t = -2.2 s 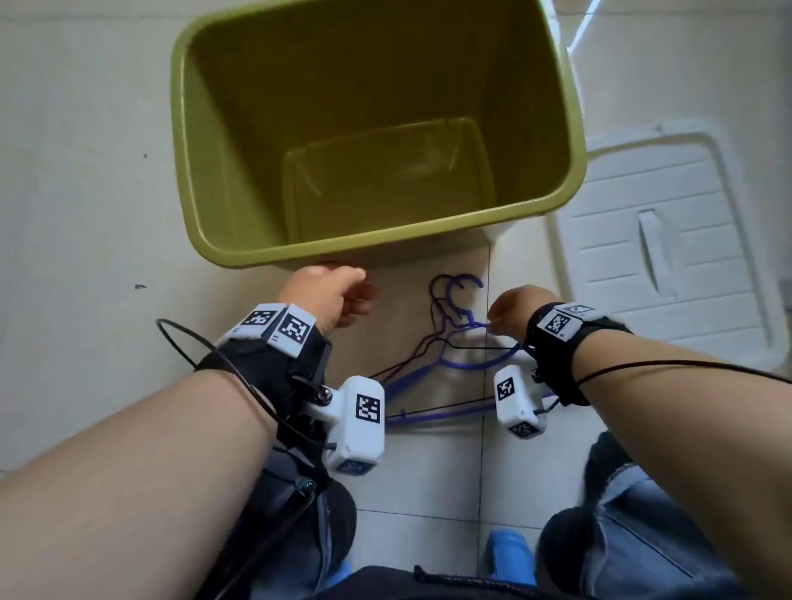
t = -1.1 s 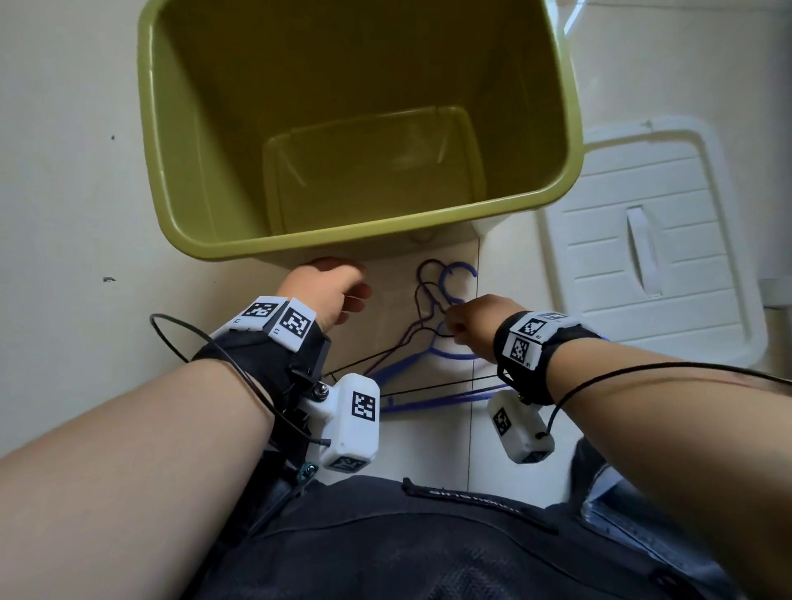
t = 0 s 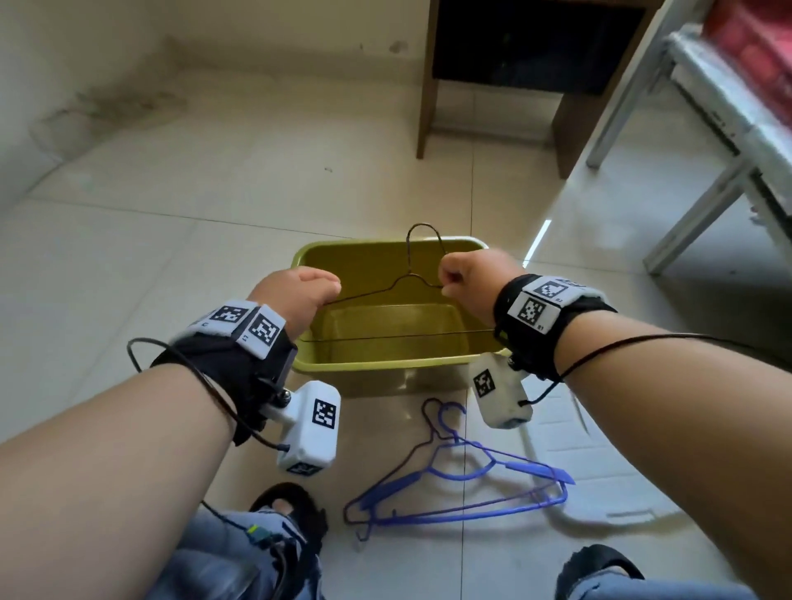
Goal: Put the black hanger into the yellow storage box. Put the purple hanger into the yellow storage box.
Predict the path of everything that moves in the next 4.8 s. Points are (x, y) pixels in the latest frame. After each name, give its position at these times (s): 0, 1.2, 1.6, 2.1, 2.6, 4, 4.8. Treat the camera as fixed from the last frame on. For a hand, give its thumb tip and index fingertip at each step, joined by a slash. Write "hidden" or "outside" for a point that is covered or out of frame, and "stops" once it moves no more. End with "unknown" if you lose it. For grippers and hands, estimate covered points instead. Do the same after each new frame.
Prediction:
black wire hanger: (408, 308) (400, 310) (393, 317) (407, 321) stops
thin purple hanger: (439, 476) (439, 476) (439, 476) (439, 476) (439, 476) (447, 460) (451, 341)
left hand: (341, 286)/(347, 287) (378, 287)/(381, 289) (372, 291)/(374, 294) (397, 286)/(399, 291) (457, 350)/(460, 358) (438, 397)/(435, 405) (449, 320)/(443, 320)
right hand: (448, 281)/(446, 289) (416, 302)/(400, 294) (413, 298)/(393, 283) (441, 305)/(420, 289) (475, 364)/(466, 364) (480, 434)/(473, 436) (503, 314)/(491, 313)

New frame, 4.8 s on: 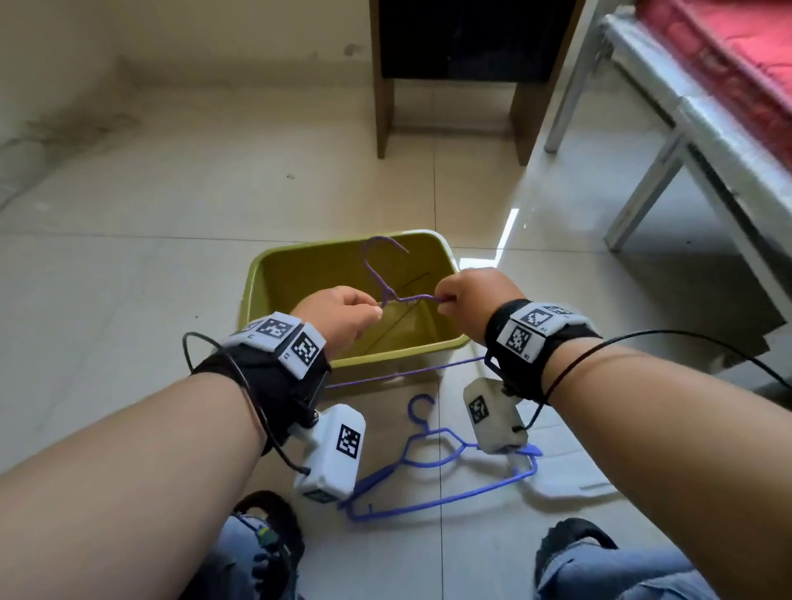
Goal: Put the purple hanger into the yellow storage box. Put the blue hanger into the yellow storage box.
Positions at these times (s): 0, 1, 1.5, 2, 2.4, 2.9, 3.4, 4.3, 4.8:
thin purple hanger: (398, 332) (361, 323) (356, 309) stops
blue plastic hanger: (436, 465) (436, 465) (436, 465) (436, 465) (436, 465) (436, 465) (436, 465) (433, 447) (416, 406)
left hand: (385, 310)/(383, 311) (331, 300)/(332, 300) (343, 303)/(345, 305) (378, 315)/(379, 315) (415, 362)/(417, 364) (417, 396)/(414, 397) (401, 403)/(398, 407) (398, 391)/(402, 394) (368, 374)/(371, 374)
right hand: (443, 299)/(435, 300) (371, 286)/(365, 288) (396, 292)/(374, 276) (384, 306)/(382, 288) (418, 358)/(424, 349) (445, 421)/(450, 411) (459, 437)/(458, 439) (465, 401)/(457, 403) (450, 362)/(443, 361)

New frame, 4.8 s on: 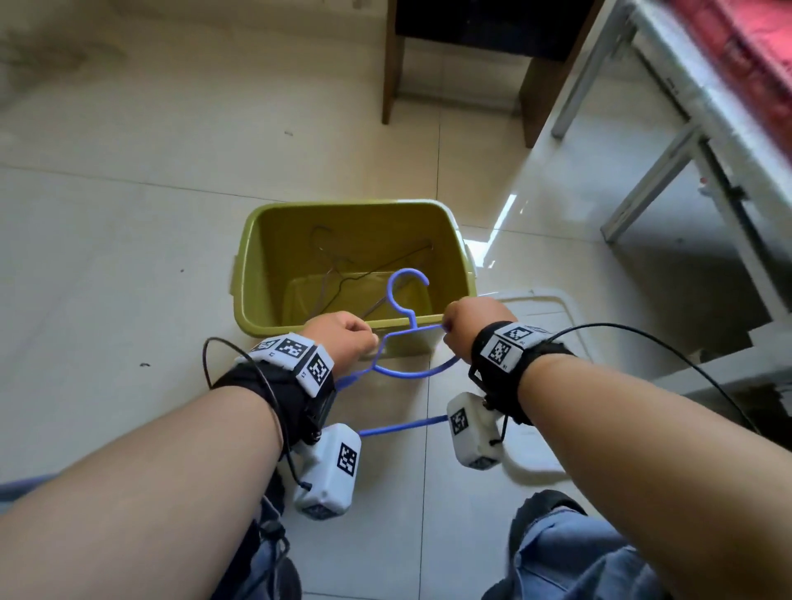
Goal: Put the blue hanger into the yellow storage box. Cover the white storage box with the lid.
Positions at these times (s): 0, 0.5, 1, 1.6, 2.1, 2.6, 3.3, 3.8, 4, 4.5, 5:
blue plastic hanger: (416, 374) (375, 260) (356, 260) (381, 266) (381, 266) (381, 266) (381, 266) (381, 266) (381, 266) (381, 266) hidden
white storage box lid: (535, 353) (535, 353) (535, 353) (535, 353) (535, 353) (535, 353) (541, 346) (551, 315) (567, 284) (511, 197) (344, 229)
left hand: (372, 337)/(376, 338) (325, 255)/(328, 263) (320, 265)/(322, 274) (355, 268)/(356, 276) (441, 259)/(441, 266) (471, 277)/(469, 278) (450, 272)/(446, 288) (449, 257)/(443, 270) (450, 248)/(446, 258) (412, 225)/(410, 230) (259, 251)/(260, 249)
right hand: (453, 333)/(445, 332) (414, 221)/(407, 221) (378, 227)/(377, 229) (396, 249)/(394, 240) (487, 249)/(489, 248) (504, 342)/(512, 340) (490, 381)/(489, 378) (503, 336)/(507, 333) (511, 315)/(521, 309) (472, 267)/(474, 257) (361, 300)/(357, 291)

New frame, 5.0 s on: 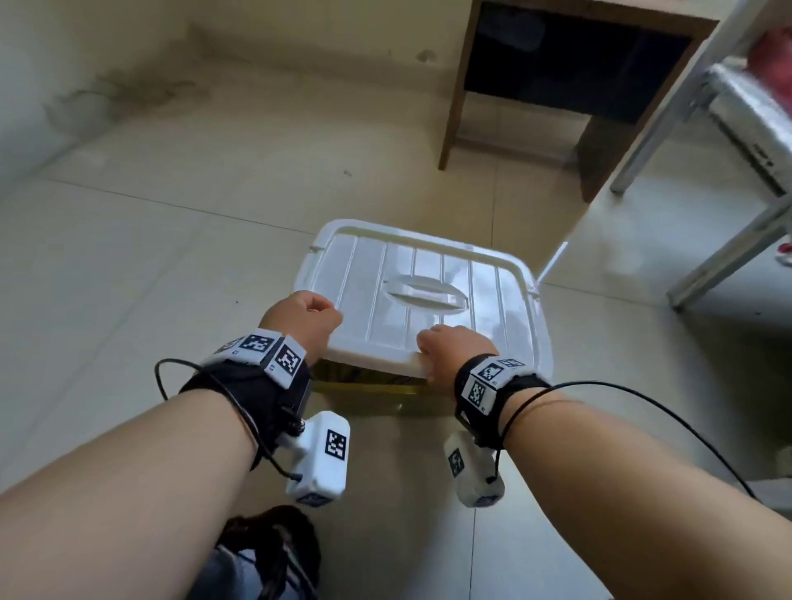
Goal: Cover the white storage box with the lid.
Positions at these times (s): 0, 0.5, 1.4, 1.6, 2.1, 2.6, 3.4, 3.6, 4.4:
white storage box lid: (424, 294) (420, 308) (421, 314) stops
left hand: (338, 312)/(337, 307) (370, 332)/(367, 332) (410, 344)/(407, 342) (411, 345)/(411, 343) (415, 346)/(411, 342) (416, 348)/(414, 346) (325, 331)/(308, 315) (315, 340)/(284, 329) (303, 351)/(288, 340)
right hand: (430, 365)/(426, 355) (435, 374)/(430, 364) (501, 345)/(509, 336) (518, 336)/(546, 323) (517, 339)/(539, 326) (526, 336)/(532, 315) (402, 332)/(408, 296) (371, 343)/(377, 310) (370, 347)/(378, 313)

